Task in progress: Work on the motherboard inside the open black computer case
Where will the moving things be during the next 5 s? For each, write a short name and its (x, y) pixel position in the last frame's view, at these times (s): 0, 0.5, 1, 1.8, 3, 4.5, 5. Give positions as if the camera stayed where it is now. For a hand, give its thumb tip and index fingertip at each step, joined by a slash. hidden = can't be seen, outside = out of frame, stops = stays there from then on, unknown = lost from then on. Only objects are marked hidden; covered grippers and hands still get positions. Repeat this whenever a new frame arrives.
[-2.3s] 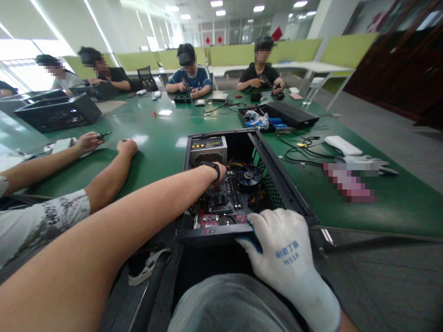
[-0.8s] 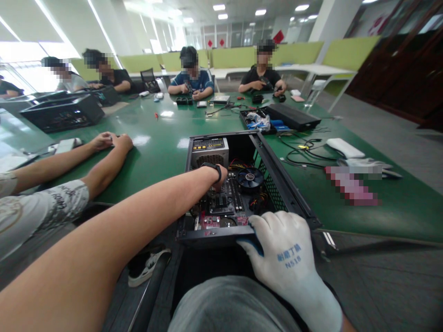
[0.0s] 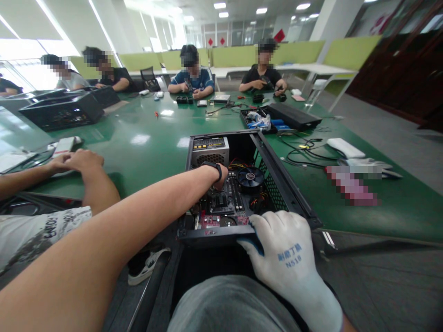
open black computer case: (240, 187) (240, 187) (240, 187) (232, 159) (231, 154) (238, 187) (237, 187)
left hand: (218, 193)/(220, 184) (217, 193)/(219, 184) (219, 193)/(220, 184) (225, 131)/(220, 137) (223, 149)/(221, 143) (220, 194)/(218, 183) (215, 194)/(218, 182)
right hand: (245, 238)/(253, 225) (244, 237)/(252, 225) (243, 239)/(253, 226) (231, 178)/(246, 170) (231, 174)/(241, 167) (241, 238)/(251, 229) (242, 238)/(251, 229)

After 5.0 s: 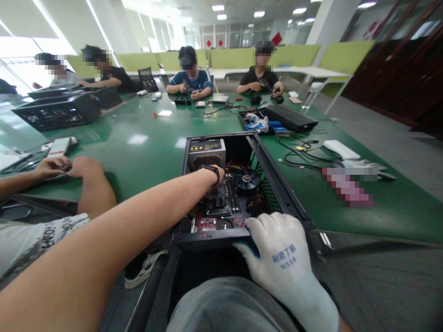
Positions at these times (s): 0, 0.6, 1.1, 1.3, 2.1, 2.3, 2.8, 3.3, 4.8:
open black computer case: (235, 189) (235, 189) (236, 190) (236, 189) (234, 189) (232, 174) (221, 136) (222, 140) (232, 189)
left hand: (213, 196)/(216, 184) (212, 194)/(215, 183) (214, 195)/(216, 183) (216, 196)/(216, 183) (232, 173)/(225, 170) (232, 150)/(223, 157) (214, 121)/(210, 137) (212, 123)/(211, 132) (205, 193)/(210, 187)
right hand: (240, 240)/(249, 231) (239, 240)/(249, 230) (240, 240)/(249, 230) (240, 240)/(250, 230) (239, 233)/(248, 225) (236, 204)/(246, 196) (225, 143)/(230, 135) (223, 151)/(231, 144) (238, 233)/(245, 221)

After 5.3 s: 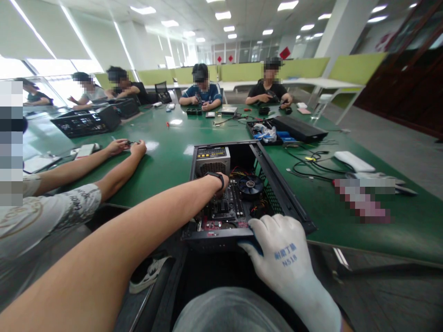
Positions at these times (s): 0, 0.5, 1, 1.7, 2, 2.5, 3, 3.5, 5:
open black computer case: (240, 196) (240, 195) (241, 195) (241, 194) (241, 194) (241, 195) (241, 194) (240, 195) (232, 151)
left hand: (215, 198)/(219, 191) (216, 198)/(219, 191) (217, 201)/(219, 192) (223, 199)/(223, 191) (220, 201)/(221, 192) (217, 202)/(220, 191) (225, 199)/(224, 191) (241, 183)/(233, 177) (218, 144)/(214, 144)
right hand: (245, 240)/(252, 229) (246, 240)/(252, 228) (245, 240)/(252, 228) (246, 241)/(252, 229) (246, 240)/(253, 229) (246, 239)/(252, 228) (246, 240)/(252, 228) (246, 240)/(252, 230) (231, 164)/(240, 159)

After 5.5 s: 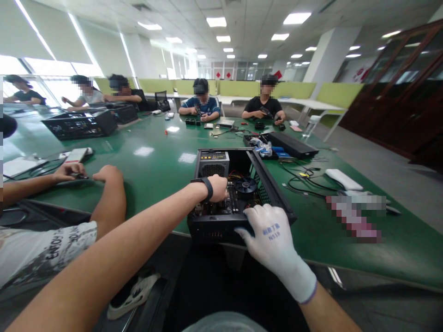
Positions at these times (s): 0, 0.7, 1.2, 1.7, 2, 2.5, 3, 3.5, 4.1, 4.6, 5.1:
open black computer case: (235, 196) (241, 213) (241, 213) stops
left hand: (228, 196)/(223, 190) (225, 219)/(224, 206) (219, 220)/(220, 205) (214, 217)/(217, 204) (220, 216)/(218, 202) (222, 214)/(218, 201) (215, 215)/(217, 201) stops
right hand: (240, 226)/(247, 218) (247, 265)/(253, 256) stops

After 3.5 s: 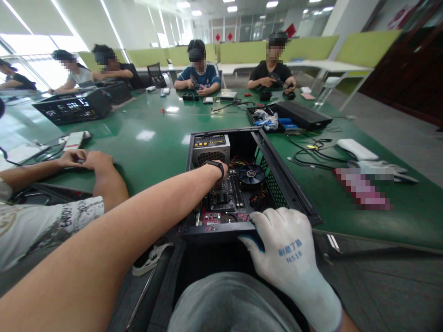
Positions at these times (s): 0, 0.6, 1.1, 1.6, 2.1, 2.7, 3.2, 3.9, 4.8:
open black computer case: (241, 184) (240, 185) (240, 184) (240, 183) (240, 182) (240, 171) (240, 167) stops
left hand: (216, 191)/(219, 179) (217, 191)/(220, 178) (216, 191)/(220, 178) (218, 190)/(220, 178) (216, 191)/(218, 178) (215, 182)/(219, 173) (216, 179)/(219, 169) (218, 178)/(219, 168) unknown
right hand: (245, 234)/(253, 222) (245, 233)/(254, 222) (245, 233)/(253, 222) (245, 234)/(254, 225) (246, 235)/(253, 222) (245, 216)/(252, 207) (246, 209)/(250, 199) (245, 208)/(251, 199) (243, 205)/(251, 195)

